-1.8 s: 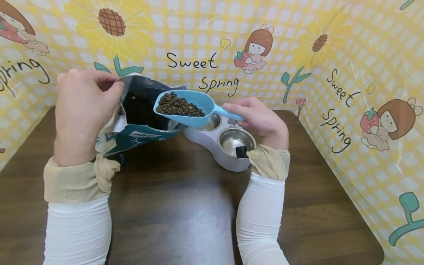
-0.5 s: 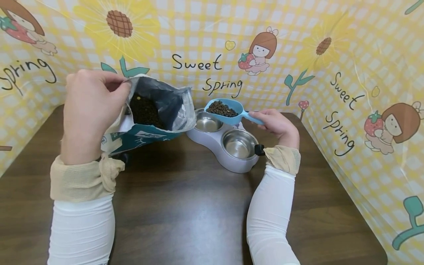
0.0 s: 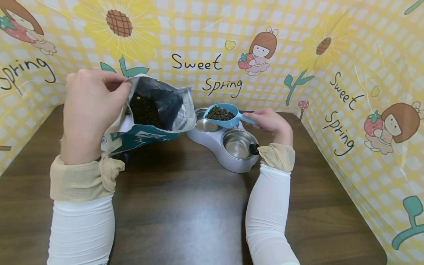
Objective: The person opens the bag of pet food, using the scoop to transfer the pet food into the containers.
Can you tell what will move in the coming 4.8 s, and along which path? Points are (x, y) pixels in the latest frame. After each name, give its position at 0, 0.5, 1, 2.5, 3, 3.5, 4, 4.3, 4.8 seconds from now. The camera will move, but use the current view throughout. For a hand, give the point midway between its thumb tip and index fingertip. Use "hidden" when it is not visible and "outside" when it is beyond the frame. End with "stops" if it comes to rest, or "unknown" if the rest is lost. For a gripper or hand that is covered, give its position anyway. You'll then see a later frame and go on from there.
light blue plastic scoop: (226, 116) (224, 116) (219, 117) (215, 116) (216, 116) (220, 115) (223, 113) stops
right hand: (242, 121) (241, 120) (237, 119) (228, 119) (227, 119) (228, 117) (230, 114) (232, 112) (232, 111)

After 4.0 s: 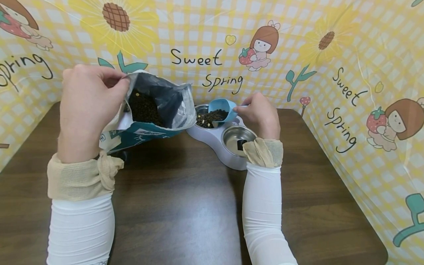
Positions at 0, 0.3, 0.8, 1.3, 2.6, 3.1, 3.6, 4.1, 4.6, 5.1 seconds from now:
light blue plastic scoop: (223, 110) (224, 110) (226, 109) (226, 106) (227, 105) (234, 97) (228, 81) (211, 89) (180, 106) (160, 109)
right hand: (231, 111) (233, 109) (233, 108) (232, 107) (234, 107) (241, 106) (245, 96) (241, 107) (202, 114) (170, 116)

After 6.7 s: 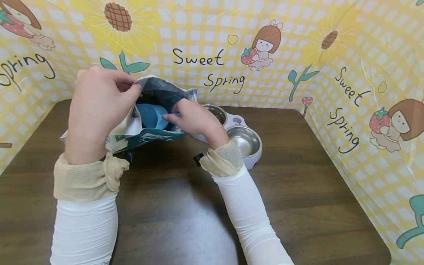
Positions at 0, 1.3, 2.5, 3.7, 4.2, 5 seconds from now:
light blue plastic scoop: (154, 116) (151, 116) (154, 110) (177, 106) (193, 107) (236, 101)
left hand: (134, 84) (133, 83) (132, 83) (128, 80) stops
right hand: (165, 123) (159, 123) (167, 115) (203, 110) (218, 111) (253, 110)

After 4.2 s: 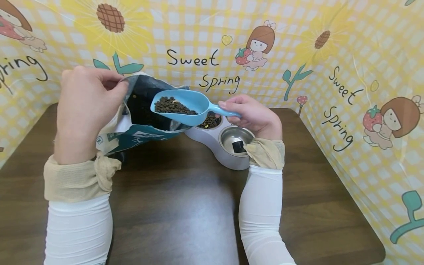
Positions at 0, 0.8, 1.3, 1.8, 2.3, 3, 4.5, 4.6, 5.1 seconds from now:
light blue plastic scoop: (188, 107) (231, 101) (243, 105) (230, 112) (225, 114) (222, 113) (217, 112) stops
right hand: (213, 111) (248, 110) (253, 112) (241, 116) (238, 118) (234, 118) (224, 117) stops

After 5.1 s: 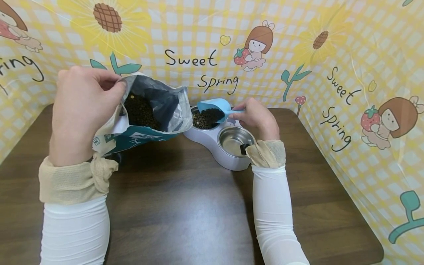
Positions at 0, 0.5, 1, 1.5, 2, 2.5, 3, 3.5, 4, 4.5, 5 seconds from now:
light blue plastic scoop: (217, 110) (216, 107) (217, 105) (218, 104) (223, 102) (226, 88) (209, 104) (170, 111) (153, 108) (154, 114) (149, 123)
left hand: (117, 82) (117, 82) (117, 82) (118, 82) (118, 82) (119, 82) (119, 82) (119, 82) (120, 83) (125, 88) (126, 88)
right hand: (224, 117) (223, 116) (224, 114) (224, 113) (229, 111) (242, 105) (236, 117) (185, 122) (160, 119) (161, 122) (156, 131)

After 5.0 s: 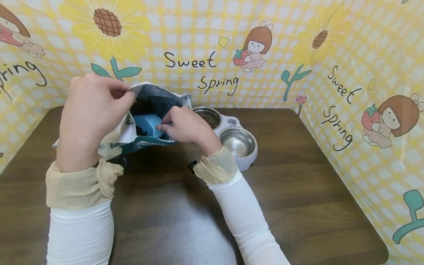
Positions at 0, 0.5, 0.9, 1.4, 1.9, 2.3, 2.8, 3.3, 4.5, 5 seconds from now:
light blue plastic scoop: (150, 125) (148, 126) (143, 128) (143, 128) (147, 119) (153, 117) (160, 114) (167, 114) (184, 116) (207, 115)
right hand: (157, 133) (156, 132) (148, 133) (149, 130) (160, 122) (168, 118) (180, 115) (192, 114) (212, 116) (233, 118)

